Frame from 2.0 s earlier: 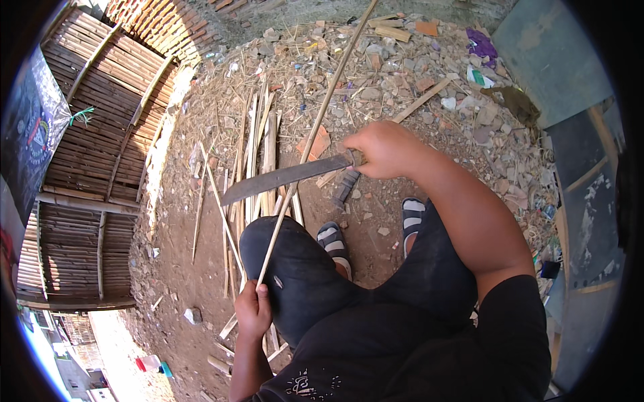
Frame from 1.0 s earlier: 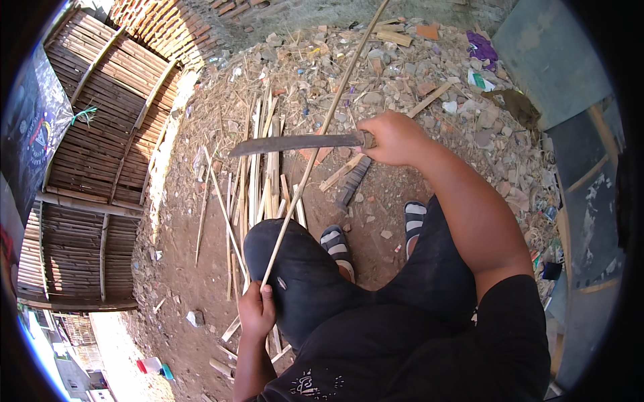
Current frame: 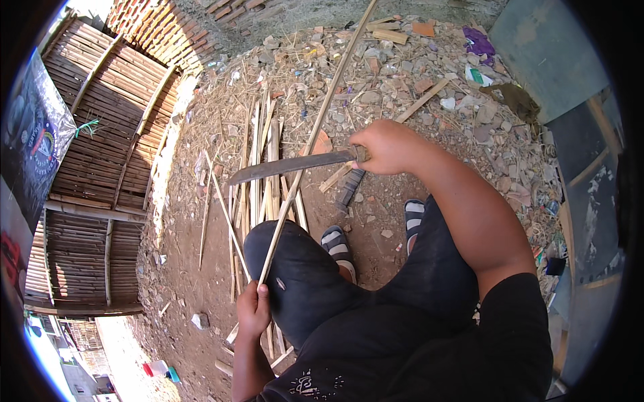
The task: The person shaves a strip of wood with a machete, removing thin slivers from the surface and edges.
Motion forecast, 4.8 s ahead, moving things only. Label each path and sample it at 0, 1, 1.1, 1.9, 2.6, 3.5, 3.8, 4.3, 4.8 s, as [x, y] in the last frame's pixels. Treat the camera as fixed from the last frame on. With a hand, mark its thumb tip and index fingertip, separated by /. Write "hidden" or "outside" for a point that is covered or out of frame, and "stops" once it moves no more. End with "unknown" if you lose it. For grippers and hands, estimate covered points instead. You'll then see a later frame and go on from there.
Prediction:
long machete: [302, 163] [306, 132] [323, 98] [327, 97] [325, 96] [306, 143] [309, 119] [301, 170] [301, 174]
left hand: [264, 284]/[262, 298] [266, 284]/[264, 296] [267, 284]/[264, 295] [273, 287]/[267, 289] [276, 287]/[267, 291] [280, 290]/[265, 295] stops
right hand: [359, 169]/[359, 151] [364, 142]/[364, 128] [368, 129]/[373, 116] [370, 131]/[375, 114] [367, 131]/[370, 114] [368, 140]/[364, 126] [375, 128]/[369, 118] [364, 156]/[358, 144] [363, 164]/[352, 153]

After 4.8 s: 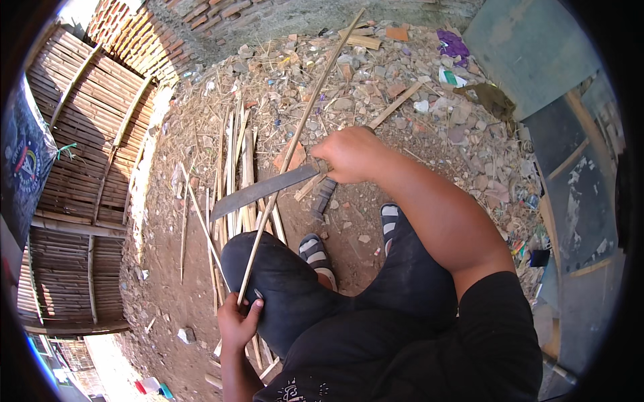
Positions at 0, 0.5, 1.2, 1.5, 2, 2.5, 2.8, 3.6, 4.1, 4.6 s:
long machete: [274, 184] [280, 124] [286, 138] [274, 210] [276, 178] [299, 120] [273, 213] [279, 205] [275, 188] [296, 136]
long thin wood strip: [289, 156] [285, 151] [296, 155] [297, 157] [294, 159] [298, 160] [293, 159] [303, 161] [297, 161] [297, 166]
left hand: [261, 301]/[245, 306] [267, 307]/[254, 313] [267, 306]/[256, 309] [265, 309]/[255, 310] [265, 306]/[255, 309] [267, 307]/[256, 307] [264, 306]/[253, 311] [265, 306]/[258, 307] stops
right hand: [335, 172]/[324, 161] [335, 142]/[340, 130] [339, 153]/[340, 137] [330, 188]/[328, 171] [333, 176]/[328, 160] [346, 144]/[348, 127] [328, 197]/[322, 181] [334, 190]/[326, 172] [332, 185]/[328, 168] [345, 157]/[343, 139]

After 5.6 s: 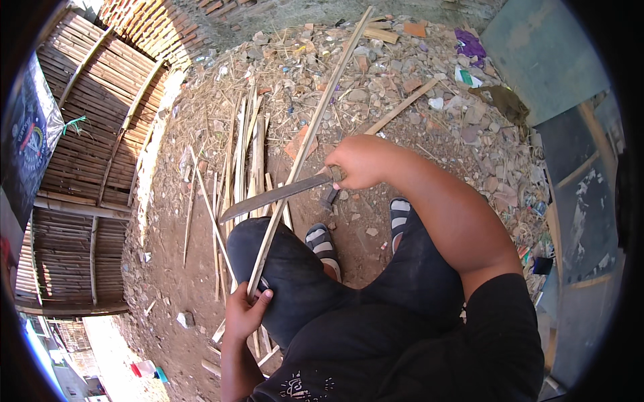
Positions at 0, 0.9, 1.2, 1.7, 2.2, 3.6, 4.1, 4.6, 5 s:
long machete: [286, 191] [301, 143] [301, 137] [318, 109] [293, 186] [292, 175] [295, 157] [329, 96] [290, 207]
long thin wood strip: [303, 151] [296, 146] [292, 145] [300, 147] [306, 151] [307, 149] [290, 148] [306, 149] [311, 151]
right hand: [341, 187]/[336, 167] [356, 157]/[353, 136] [355, 157]/[354, 138] [363, 142]/[363, 123] [352, 177]/[344, 157] [351, 170]/[347, 151] [351, 165]/[351, 148] [368, 131]/[373, 114] [345, 191]/[337, 170]

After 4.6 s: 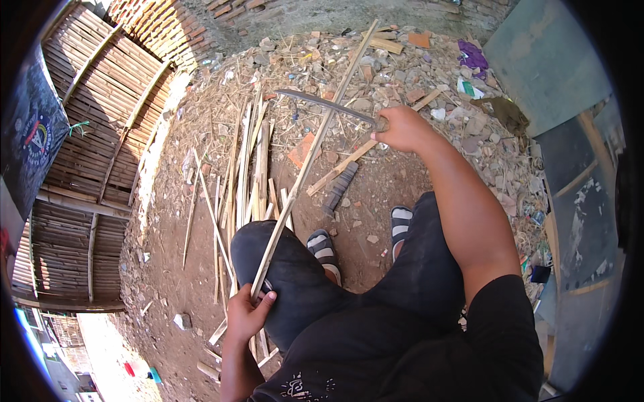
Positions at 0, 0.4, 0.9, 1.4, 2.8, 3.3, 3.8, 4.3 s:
long machete: [334, 106] [294, 213] [302, 149] [332, 101] [327, 111] [298, 192] [297, 173] [324, 115]
long thin wood strip: [310, 157] [315, 159] [305, 155] [309, 152] [309, 156] [310, 156] [296, 157] [307, 154]
right hand: [371, 141]/[376, 125] [348, 198]/[341, 178] [356, 167]/[354, 148] [369, 137]/[375, 119] [368, 147]/[371, 128] [354, 186]/[348, 166] [352, 183]/[349, 163] [366, 148]/[370, 129]

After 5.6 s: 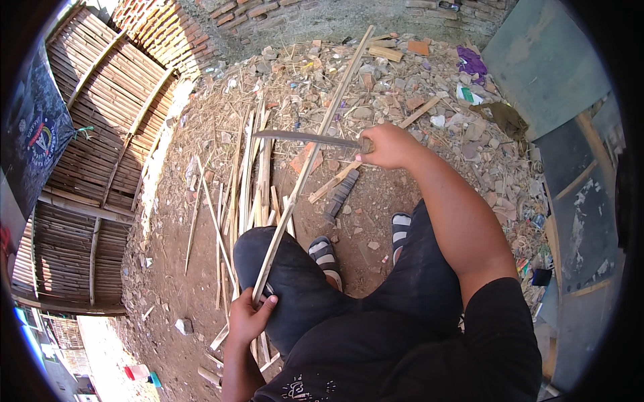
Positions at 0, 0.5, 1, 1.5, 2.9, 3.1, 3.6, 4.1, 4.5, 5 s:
long machete: [316, 139] [297, 208] [306, 157] [324, 123] [320, 135] [300, 196] [318, 136] [311, 145] [300, 182] [317, 138]
right hand: [360, 163]/[364, 145] [349, 200]/[341, 182] [356, 176]/[355, 159] [362, 157]/[366, 141] [362, 161]/[364, 143] [349, 198]/[342, 178] [360, 163]/[362, 144] [359, 168]/[359, 146] [351, 191]/[349, 172] [360, 168]/[362, 150]

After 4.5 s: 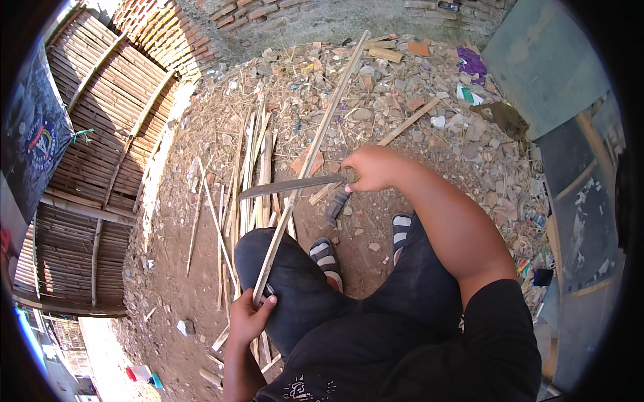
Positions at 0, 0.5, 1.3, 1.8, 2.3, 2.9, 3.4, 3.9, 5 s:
long machete: [301, 183] [317, 139] [304, 168] [328, 119] [311, 132] [305, 189] [291, 201] [290, 249] [294, 210]
long thin wood strip: [308, 163] [305, 160] [305, 160] [313, 160] [310, 147] [293, 151] [310, 150] [317, 153] [311, 155]
left hand: [274, 298]/[266, 302] [274, 297]/[266, 301] [274, 297]/[266, 302] [275, 298]/[266, 301] [288, 308]/[283, 304] [287, 301]/[282, 302] [292, 303]/[284, 305] [294, 309]/[288, 307] [298, 298]/[293, 299]
right hand: [351, 192]/[350, 173] [360, 168]/[363, 151] [353, 184]/[350, 165] [365, 150]/[369, 136] [355, 163]/[356, 147] [354, 190]/[352, 175] [344, 198]/[342, 183] [341, 216]/[332, 205] [352, 199]/[344, 190]

